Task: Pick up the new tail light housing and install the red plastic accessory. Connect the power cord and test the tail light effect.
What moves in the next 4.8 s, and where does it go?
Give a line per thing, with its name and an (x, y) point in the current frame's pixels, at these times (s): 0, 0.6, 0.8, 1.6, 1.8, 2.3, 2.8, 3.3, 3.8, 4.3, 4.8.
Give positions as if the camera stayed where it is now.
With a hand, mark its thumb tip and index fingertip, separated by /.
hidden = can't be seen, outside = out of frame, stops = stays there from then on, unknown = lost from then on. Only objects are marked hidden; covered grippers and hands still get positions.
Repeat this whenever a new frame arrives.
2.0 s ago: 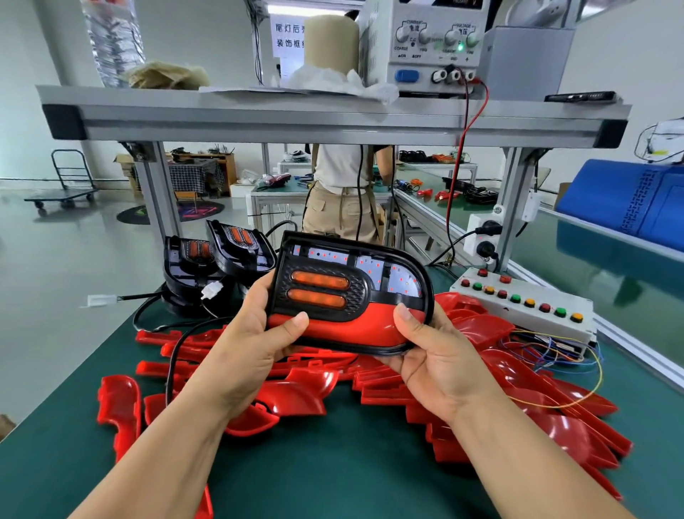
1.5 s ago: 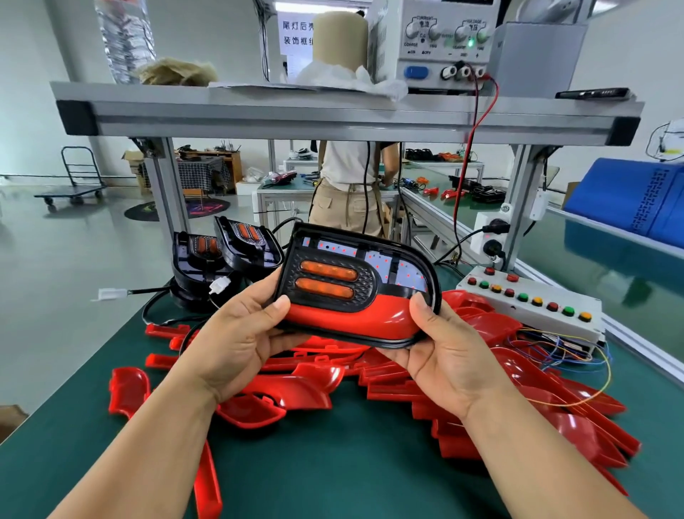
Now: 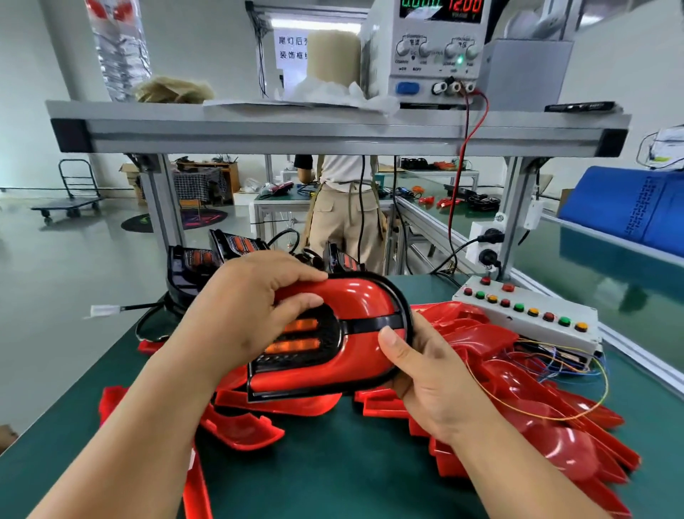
red and black tail light housing: (329, 337) (335, 337) (335, 343) (356, 350) (354, 353) (357, 350) (359, 330) (388, 308) (372, 321) (345, 365) (332, 395)
red plastic cover piece: (337, 294) (358, 295) (352, 300) (358, 310) (356, 312) (358, 310) (364, 294) (393, 277) (371, 289) (329, 330) (324, 355)
left hand: (317, 299)/(327, 274) (328, 296)/(338, 272) (317, 299)/(344, 275) (314, 301)/(309, 289) (310, 300)/(305, 295) (303, 290)/(314, 282) (297, 306)/(304, 327) (232, 319)/(250, 320) (185, 353)/(203, 344) (228, 291)/(230, 281) (320, 291)/(320, 265)
right hand: (378, 330)/(365, 303) (384, 332)/(372, 305) (387, 335)/(373, 309) (407, 305)/(388, 300) (406, 309)/(389, 302) (415, 300)/(387, 309) (424, 296)/(388, 313) (451, 284)/(425, 306) (431, 295)/(409, 312) (392, 312)/(375, 333) (372, 329)/(401, 375)

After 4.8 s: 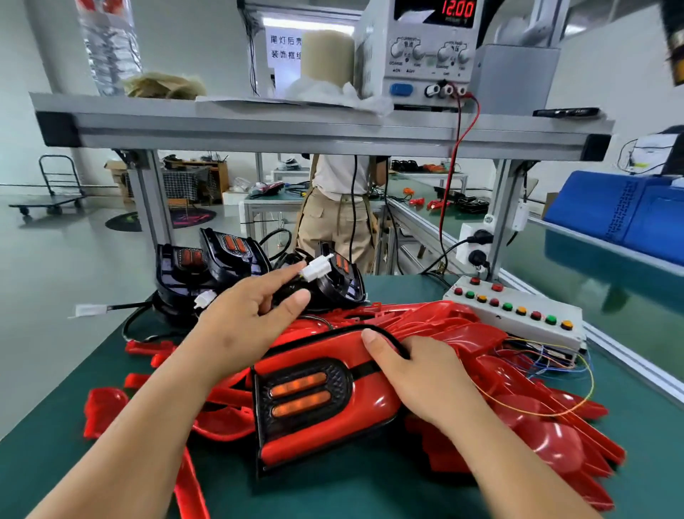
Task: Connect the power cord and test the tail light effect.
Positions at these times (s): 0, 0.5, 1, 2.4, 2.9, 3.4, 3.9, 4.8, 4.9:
red and black tail light housing: (326, 394) (338, 406) (338, 406) (338, 406) (338, 406) (338, 406) (338, 406) (338, 389) (339, 387)
red plastic cover piece: (321, 352) (362, 360) (362, 360) (362, 360) (362, 360) (362, 360) (362, 360) (319, 351) (318, 348)
white test connector with colored wires: (545, 368) (545, 368) (518, 367) (428, 299) (417, 310) (412, 314) (399, 337) (408, 335) (408, 335)
left hand: (314, 289)/(315, 263) (357, 253)/(354, 263) (373, 278)/(367, 286) (395, 282)/(407, 302) (405, 287)/(412, 308) (412, 314)/(424, 306) (307, 311)/(323, 286) (304, 472)/(272, 317) (305, 468)/(271, 315)
right hand: (366, 328)/(394, 373) (405, 301)/(446, 344) (509, 320)/(507, 332) (431, 302)/(425, 295) (420, 308)/(422, 311) (419, 312)/(428, 322) (411, 322)/(408, 313) (411, 308)/(452, 285) (410, 307)/(450, 286)

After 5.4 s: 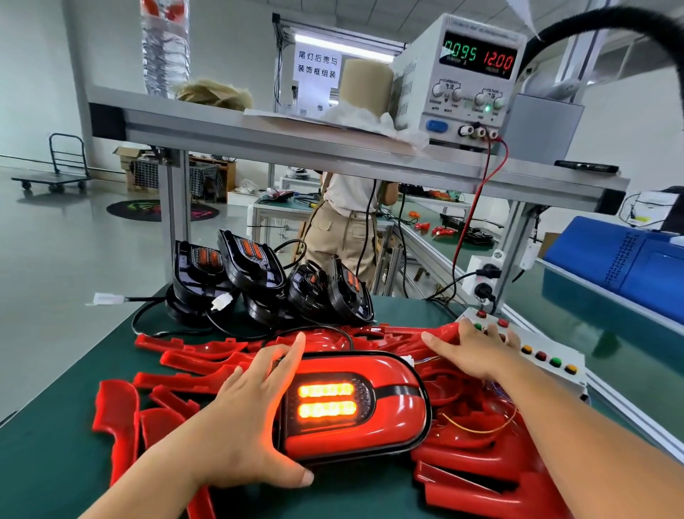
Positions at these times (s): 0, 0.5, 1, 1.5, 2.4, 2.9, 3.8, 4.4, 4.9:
right hand: (423, 333)/(457, 324) (422, 337)/(457, 311) (427, 330)/(456, 320) (473, 341)/(509, 340) (468, 339)/(506, 327) (454, 338)/(479, 328) (454, 338)/(480, 336) (430, 328)/(454, 323) (427, 331)/(455, 329)

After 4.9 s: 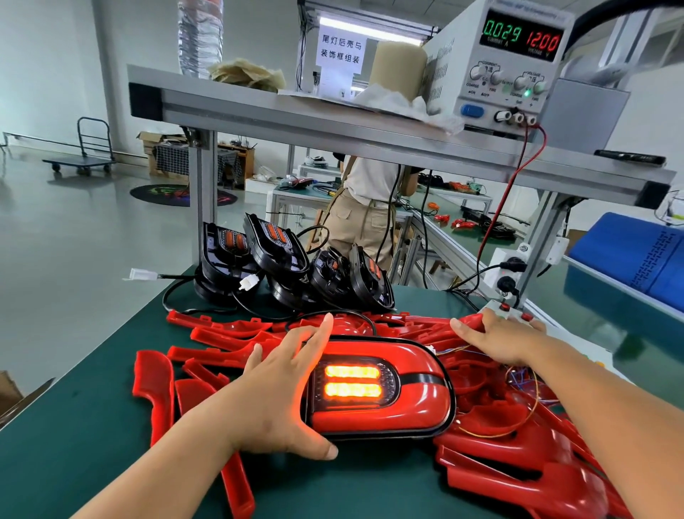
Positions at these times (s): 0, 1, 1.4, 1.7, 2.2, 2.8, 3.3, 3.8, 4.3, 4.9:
red and black tail light housing: (376, 386) (377, 387) (377, 387) (377, 391) (382, 400) (382, 402) (382, 401) (382, 400) (378, 401) (374, 381)
red plastic cover piece: (379, 351) (380, 352) (379, 352) (381, 355) (388, 362) (387, 364) (387, 363) (387, 362) (380, 362) (381, 345)
white test connector with colored wires: (438, 351) (438, 351) (438, 351) (438, 351) (443, 354) (430, 344) (428, 346) (442, 350) (530, 354) (530, 354)
left hand: (340, 453)/(327, 307) (337, 454)/(327, 307) (338, 455)/(327, 307) (334, 461)/(331, 310) (341, 473)/(334, 317) (342, 478)/(334, 320) (343, 477)/(331, 320) (340, 475)/(331, 318) (339, 472)/(331, 315) (334, 452)/(320, 291)
right hand: (451, 320)/(478, 320) (448, 325)/(480, 300) (451, 321)/(478, 300) (455, 315)/(476, 315) (435, 360)/(426, 351) (423, 349)/(413, 336) (423, 346)/(418, 348) (422, 333)/(417, 335) (373, 337)/(379, 337) (384, 316)/(371, 306)

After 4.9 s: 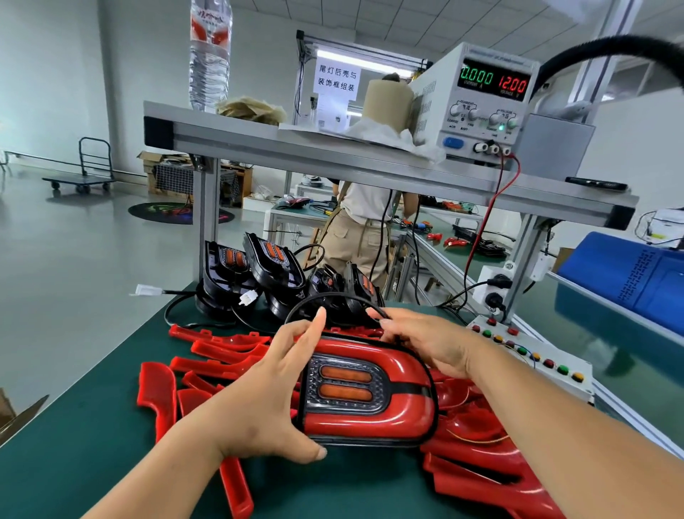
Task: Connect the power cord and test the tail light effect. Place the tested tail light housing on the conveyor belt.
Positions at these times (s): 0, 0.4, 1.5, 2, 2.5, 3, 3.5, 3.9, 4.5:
red and black tail light housing: (366, 390) (372, 342) (559, 297) outside outside (673, 314) outside outside hidden
red plastic cover piece: (372, 355) (376, 308) (605, 289) outside outside outside outside outside hidden
left hand: (327, 456)/(316, 305) (336, 393)/(299, 270) (479, 256)/(479, 280) outside outside/(669, 307) (637, 317)/(640, 304) (651, 313)/(663, 304) outside outside
right hand: (375, 329)/(363, 320) (389, 297)/(374, 316) (587, 324)/(558, 326) outside outside outside outside outside unknown

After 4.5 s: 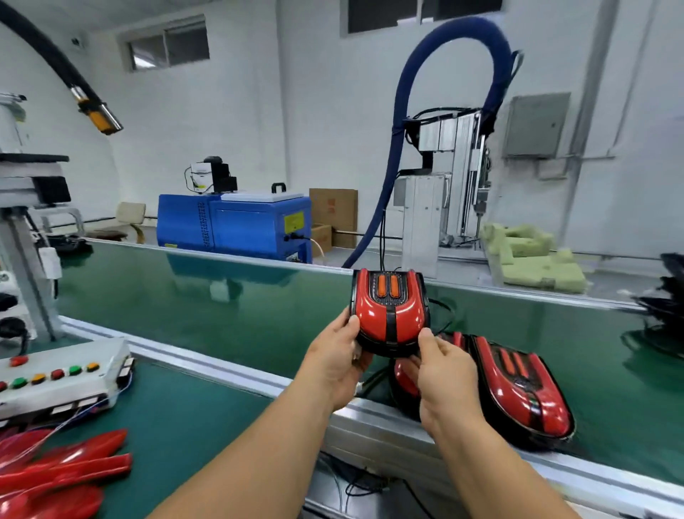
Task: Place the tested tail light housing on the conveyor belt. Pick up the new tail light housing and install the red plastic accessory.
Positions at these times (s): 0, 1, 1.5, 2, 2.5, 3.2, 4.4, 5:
red and black tail light housing: (390, 310) (432, 337) (428, 340) hidden hidden hidden hidden hidden
red plastic cover piece: (411, 308) (453, 338) (450, 337) hidden hidden hidden hidden hidden
left hand: (359, 319)/(373, 309) (387, 332)/(385, 326) (325, 333)/(329, 325) outside outside unknown
right hand: (421, 329)/(401, 343) (463, 363)/(449, 393) (362, 347)/(353, 374) (44, 399)/(36, 442) outside outside unknown

